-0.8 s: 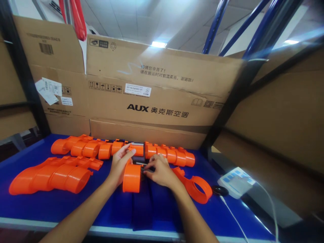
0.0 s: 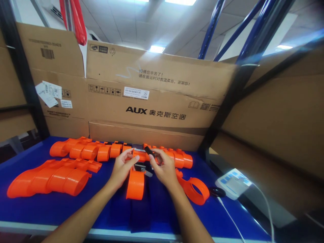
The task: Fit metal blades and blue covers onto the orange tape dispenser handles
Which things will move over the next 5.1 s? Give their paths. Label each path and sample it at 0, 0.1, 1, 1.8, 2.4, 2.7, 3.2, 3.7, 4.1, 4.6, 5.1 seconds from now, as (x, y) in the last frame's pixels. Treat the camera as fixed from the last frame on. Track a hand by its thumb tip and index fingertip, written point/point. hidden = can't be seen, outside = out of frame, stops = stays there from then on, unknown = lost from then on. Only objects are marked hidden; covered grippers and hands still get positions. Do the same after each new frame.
black plastic roller: (151, 153) (145, 154) (141, 155) (139, 155) (140, 156) (140, 156) (138, 154) stops
small blue cover: hidden hidden hidden (152, 169) (161, 162) (155, 158) (149, 154) (146, 155) (146, 157) (146, 158) (149, 155)
right hand: (151, 155)/(150, 150) (149, 157)/(147, 152) (154, 153)/(151, 151) (155, 169)/(152, 170) (159, 162)/(157, 163) (156, 154)/(156, 151) (150, 156)/(151, 154) (147, 159)/(148, 160) (146, 160)/(148, 163) (146, 161)/(148, 165) (150, 157)/(150, 159)

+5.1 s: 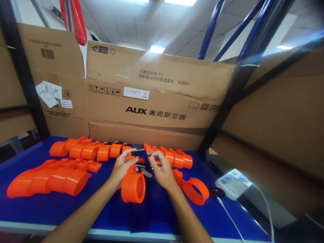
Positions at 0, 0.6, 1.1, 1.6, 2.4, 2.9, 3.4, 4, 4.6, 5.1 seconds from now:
orange tape dispenser handle: (134, 183) (135, 191) (133, 185) (146, 187) (148, 190) (138, 176) (131, 169) (133, 171) (141, 178) (147, 178)
small blue cover: (148, 155) (143, 162) (136, 156) (138, 159) (142, 160) (126, 148) (118, 144) (121, 144) (129, 150) (133, 153)
translucent blue cover plate: hidden hidden hidden hidden (150, 156) (140, 146) (134, 142) (135, 142) (140, 146) (142, 147)
left hand: (139, 157)/(137, 149) (146, 165)/(147, 155) (136, 155)/(141, 152) (139, 162)/(142, 154) (142, 164)/(146, 160) (126, 150)/(135, 144) (119, 148)/(130, 142) (121, 148)/(130, 142) (129, 152)/(136, 145) (134, 157)/(137, 144)
right hand: (149, 157)/(149, 159) (146, 160)/(145, 156) (153, 159)/(152, 161) (157, 175)/(155, 172) (161, 151)/(160, 149) (155, 174)/(155, 170) (141, 240)/(142, 218) (138, 225)/(137, 205) (147, 145)/(140, 144) (150, 147)/(143, 143)

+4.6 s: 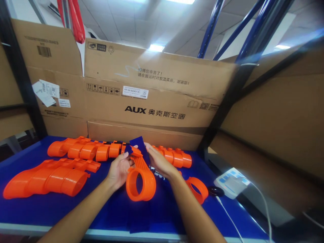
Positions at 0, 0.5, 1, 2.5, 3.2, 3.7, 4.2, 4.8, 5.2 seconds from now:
orange tape dispenser handle: (140, 178) (146, 178) (146, 166) (128, 154) (126, 154) (148, 155) (137, 155) (116, 171) (104, 179)
black plastic roller: hidden hidden hidden hidden hidden (158, 132) (147, 132) hidden hidden
translucent blue cover plate: (139, 146) (141, 146) (147, 147) (143, 158) (142, 159) (161, 143) (147, 143) hidden hidden
orange tape dispenser handle: (76, 180) (76, 180) (76, 180) (76, 180) (76, 180) (76, 180) (76, 180) (76, 180) (81, 174)
left hand: (129, 152)/(135, 144) (134, 156)/(136, 144) (132, 153)/(128, 141) (135, 155)/(129, 146) (134, 155)/(127, 147) (147, 171)/(143, 148) (135, 165)/(132, 147) unknown
right hand: (146, 145)/(139, 143) (149, 147)/(142, 143) (154, 152)/(150, 144) (141, 166)/(144, 148) (140, 167)/(143, 148) unknown

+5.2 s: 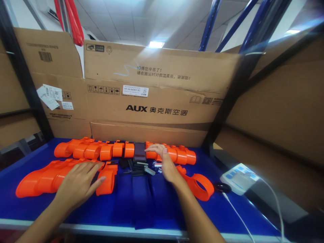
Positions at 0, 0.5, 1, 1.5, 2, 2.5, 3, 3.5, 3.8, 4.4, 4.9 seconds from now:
orange tape dispenser handle: (85, 173) (90, 166) (140, 159) (148, 161) (135, 163) (132, 168) (132, 169) stops
metal blade: hidden hidden hidden hidden hidden (150, 171) (150, 171) (146, 169) (146, 169) (153, 153) (153, 160)
left hand: (103, 179)/(103, 165) (97, 176)/(94, 167) (144, 178)/(146, 177) (146, 148)/(150, 143) (135, 147)/(138, 151) (131, 147)/(134, 157) (133, 148)/(133, 154) (133, 148)/(133, 154) (133, 148)/(133, 153) (134, 149)/(135, 150) (134, 150)/(135, 150)
right hand: (166, 147)/(145, 150) (164, 150)/(146, 147) (151, 149)/(145, 146) (159, 144)/(157, 141) (155, 148)/(154, 153) (157, 163)/(157, 164) (152, 162)/(152, 164) (151, 171)/(149, 173) (149, 170)/(150, 174) (151, 153)/(151, 149) (152, 157)/(149, 156)

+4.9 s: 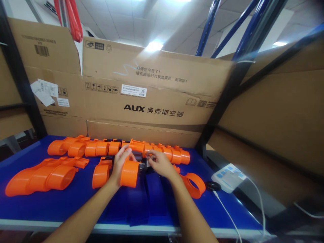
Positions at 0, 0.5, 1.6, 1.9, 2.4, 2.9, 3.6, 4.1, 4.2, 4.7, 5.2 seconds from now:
orange tape dispenser handle: (130, 169) (130, 169) (131, 172) (131, 174) (139, 173) (140, 173) (137, 172) (137, 173) (137, 173) (131, 171) (126, 167)
metal blade: (149, 159) (151, 153) (148, 155) (152, 154) (154, 146) (152, 146) (150, 145) (146, 146) (145, 146) (138, 143) (132, 141)
left hand: (131, 149)/(132, 149) (131, 149)/(133, 148) (133, 147)/(139, 151) (135, 148)/(140, 151) (137, 150)/(134, 145) (136, 150)/(134, 144) (134, 148)/(134, 146) (136, 149)/(134, 146) (137, 149)/(134, 146) (132, 146)/(133, 146) (126, 143)/(126, 147)
right hand: (148, 157)/(145, 155) (151, 151)/(151, 148) (148, 152)/(145, 152) (147, 153)/(146, 150) (156, 145)/(158, 144) (155, 146)/(158, 146) (152, 147)/(153, 148) (150, 148)/(149, 148) (151, 148)/(150, 156) (149, 150)/(145, 154) (139, 170)/(137, 167)

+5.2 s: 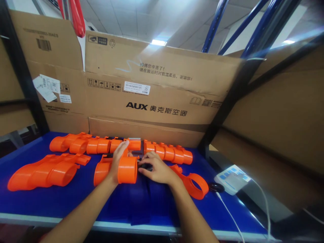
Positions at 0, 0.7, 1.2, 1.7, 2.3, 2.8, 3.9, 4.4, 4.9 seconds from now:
orange tape dispenser handle: (128, 165) (140, 173) (143, 175) (138, 177) (138, 177) (137, 176) (140, 176) stops
metal blade: (134, 139) (139, 143) (142, 144) stops
black plastic roller: (141, 165) (149, 146) (144, 148) (141, 150) stops
small blue cover: hidden hidden hidden hidden hidden (163, 158) (150, 146) (149, 148) (149, 152)
left hand: (128, 142)/(128, 146) (140, 148)/(137, 142) (144, 152)/(141, 144) (143, 156)/(141, 144) (143, 156)/(141, 148) (142, 154)/(140, 146) stops
right hand: (140, 169)/(139, 166) (155, 149)/(154, 143) (150, 151)/(148, 145) (163, 157)/(162, 159) (163, 168)/(165, 166) (161, 157)/(161, 160) (152, 149)/(152, 145) (152, 150)/(152, 150) (149, 155)/(151, 157)

